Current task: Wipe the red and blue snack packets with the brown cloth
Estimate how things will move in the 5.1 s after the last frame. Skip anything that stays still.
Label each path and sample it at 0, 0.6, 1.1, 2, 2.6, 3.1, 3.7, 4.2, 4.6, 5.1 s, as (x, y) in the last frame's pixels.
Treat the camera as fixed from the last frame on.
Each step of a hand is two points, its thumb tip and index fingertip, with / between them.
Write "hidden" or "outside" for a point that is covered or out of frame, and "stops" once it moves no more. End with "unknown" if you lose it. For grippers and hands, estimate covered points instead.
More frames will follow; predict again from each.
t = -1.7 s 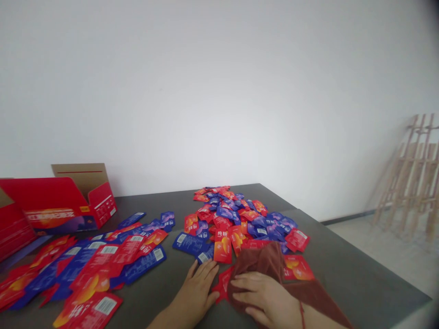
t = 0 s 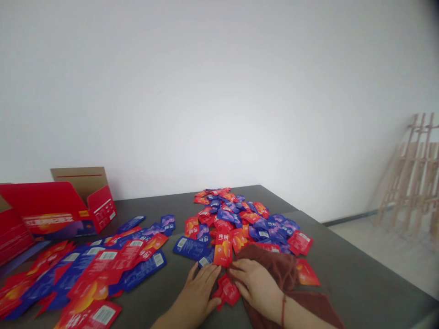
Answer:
brown cloth: (283, 279) (287, 280) (283, 278) (273, 281) (285, 284) (288, 285) (285, 277) (291, 277) (289, 273) (290, 277)
red snack packet: (228, 290) (228, 289) (229, 285) (218, 293) (225, 290) (228, 290) (228, 290) (233, 290) (160, 267) (124, 261)
left hand: (219, 300)/(224, 271) (220, 300)/(224, 268) (217, 298)/(225, 270) (208, 292)/(223, 281) (207, 293)/(223, 279) (204, 291)/(223, 280) (205, 289)/(222, 279) (249, 301)/(252, 278) (157, 282)/(178, 262) (197, 274)/(205, 253)
right hand: (235, 285)/(227, 277) (241, 284)/(231, 277) (249, 301)/(235, 292) (227, 291)/(223, 285) (234, 292)/(228, 288) (246, 291)/(238, 289) (247, 294)/(236, 289) (254, 274)/(245, 271) (250, 276)/(243, 275) (250, 276)/(244, 277)

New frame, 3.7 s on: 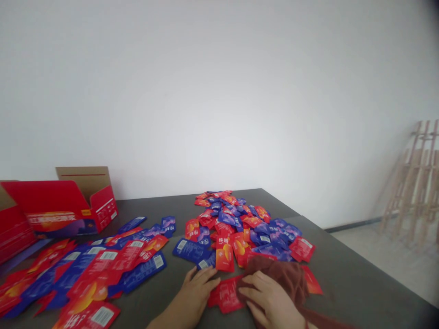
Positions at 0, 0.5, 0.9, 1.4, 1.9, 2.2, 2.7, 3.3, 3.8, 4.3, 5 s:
brown cloth: (287, 283) (293, 284) (291, 279) (292, 283) (291, 285) (293, 290) (295, 295) (284, 291) (274, 286) (278, 285) (286, 282)
red snack packet: (228, 294) (233, 294) (160, 267) (124, 260) stops
blue snack packet: (206, 261) (206, 261) (206, 261) (212, 264) (227, 302) (231, 312) (231, 291) (224, 289) (221, 290) (222, 291) (227, 290)
left hand: (204, 292)/(222, 283) (249, 307)/(252, 283) (156, 283)/(178, 263) (196, 277)/(205, 255) (226, 328)/(232, 315) outside/(236, 285) (214, 264)/(216, 268) (207, 289)/(216, 277) (205, 288)/(216, 266) (206, 287)/(216, 265) (202, 287)/(216, 262)
right hand: (247, 299)/(236, 293) (254, 279)/(245, 275) (250, 281)/(244, 280) (251, 281)/(244, 281) (250, 281)/(243, 281) (251, 279)/(244, 279) (251, 278)/(240, 267) (236, 281)/(229, 281) (231, 295)/(225, 294) (234, 289)/(226, 284) (240, 289)/(233, 285)

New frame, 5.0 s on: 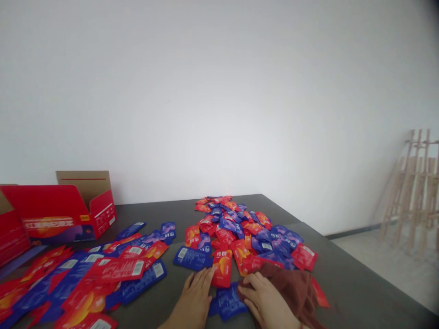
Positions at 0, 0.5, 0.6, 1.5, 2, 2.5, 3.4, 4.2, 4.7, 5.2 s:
brown cloth: (289, 292) (277, 292) (277, 293) (279, 299) (275, 292) (281, 293) (284, 293) (271, 291) (290, 297) (285, 295)
blue snack packet: (229, 301) (220, 302) (220, 300) (224, 300) (230, 284) (231, 280) (228, 295) (223, 298) (224, 299) (221, 295)
left hand: (203, 298)/(217, 271) (202, 296)/(217, 269) (204, 296)/(221, 274) (203, 294)/(215, 273) (217, 304)/(231, 292) (218, 307)/(227, 305) (222, 313)/(227, 292) (221, 310)/(224, 280) (221, 314)/(223, 287) (221, 317)/(224, 286)
right hand: (243, 300)/(235, 295) (223, 290)/(221, 289) (225, 289)/(221, 288) (238, 314)/(229, 311) (235, 314)/(226, 318) (239, 305)/(230, 308) (244, 292)/(234, 287) (246, 219)/(242, 214) outside/(250, 315) (245, 288)/(245, 285)

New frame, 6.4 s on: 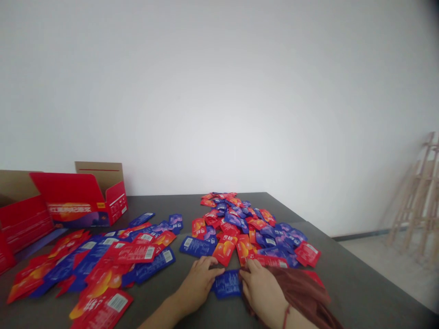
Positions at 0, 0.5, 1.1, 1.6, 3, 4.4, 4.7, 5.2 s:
brown cloth: (298, 294) (301, 297) (290, 299) (287, 298) (304, 303) (284, 300) (291, 296) (290, 291)
blue snack packet: (228, 283) (227, 283) (220, 285) (223, 277) (233, 270) (208, 287) (219, 284) (218, 284)
left hand: (213, 279)/(227, 274) (211, 282)/(224, 267) (211, 283)/(225, 273) (210, 282)/(225, 272) (218, 277)/(225, 274) (207, 278)/(215, 266) stops
right hand: (246, 279)/(240, 282) (243, 285)/(236, 274) (226, 292)/(220, 283) (220, 292)/(217, 284) (251, 262)/(242, 248) (216, 289)/(215, 285) (228, 301)/(223, 295) (232, 290)/(225, 282)

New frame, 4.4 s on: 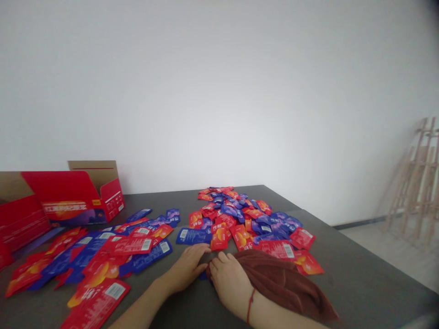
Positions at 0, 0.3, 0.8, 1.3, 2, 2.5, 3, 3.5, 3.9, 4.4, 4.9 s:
brown cloth: (278, 281) (284, 277) (283, 272) (275, 277) (287, 280) (296, 280) (277, 277) (272, 278) (297, 275) (283, 274) (281, 275)
blue snack packet: (205, 274) (215, 271) (214, 271) (206, 274) (214, 272) (220, 269) (209, 266) (210, 263) (220, 265) (215, 266) (211, 266)
right hand: (213, 276)/(211, 272) (224, 285)/(219, 280) (228, 275)/(221, 269) (215, 270)/(213, 271) (225, 262)/(224, 267) (241, 272)/(233, 266) (215, 285)/(210, 278) (209, 283)/(206, 278) (239, 259)/(236, 262) (225, 258)/(224, 261) (221, 264)/(219, 265)

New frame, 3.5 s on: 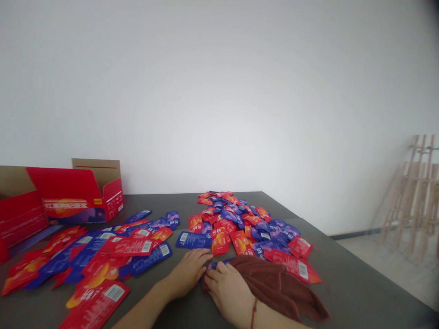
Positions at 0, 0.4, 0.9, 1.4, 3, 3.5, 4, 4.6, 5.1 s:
brown cloth: (271, 286) (295, 284) (282, 282) (280, 283) (288, 281) (290, 282) (287, 279) (290, 281) (288, 285)
blue snack packet: (211, 268) (222, 270) (216, 271) (213, 271) hidden (136, 262) stops
blue snack packet: (193, 240) (193, 240) (193, 240) (193, 240) (193, 240) (193, 240) (194, 245) (213, 267) (236, 293)
left hand: (201, 271)/(214, 261) (203, 271)/(215, 260) (202, 269)/(215, 260) (201, 268)/(214, 261) (169, 278)/(174, 275) (164, 261)/(168, 262) (186, 255)/(202, 240) unknown
right hand: (208, 290)/(205, 284) (238, 265)/(235, 269) (225, 264)/(223, 267) (221, 270)/(218, 271) (233, 260)/(230, 266) (234, 260)/(231, 266) (234, 260)/(231, 266) (239, 250)/(230, 244) (225, 271)/(218, 273)

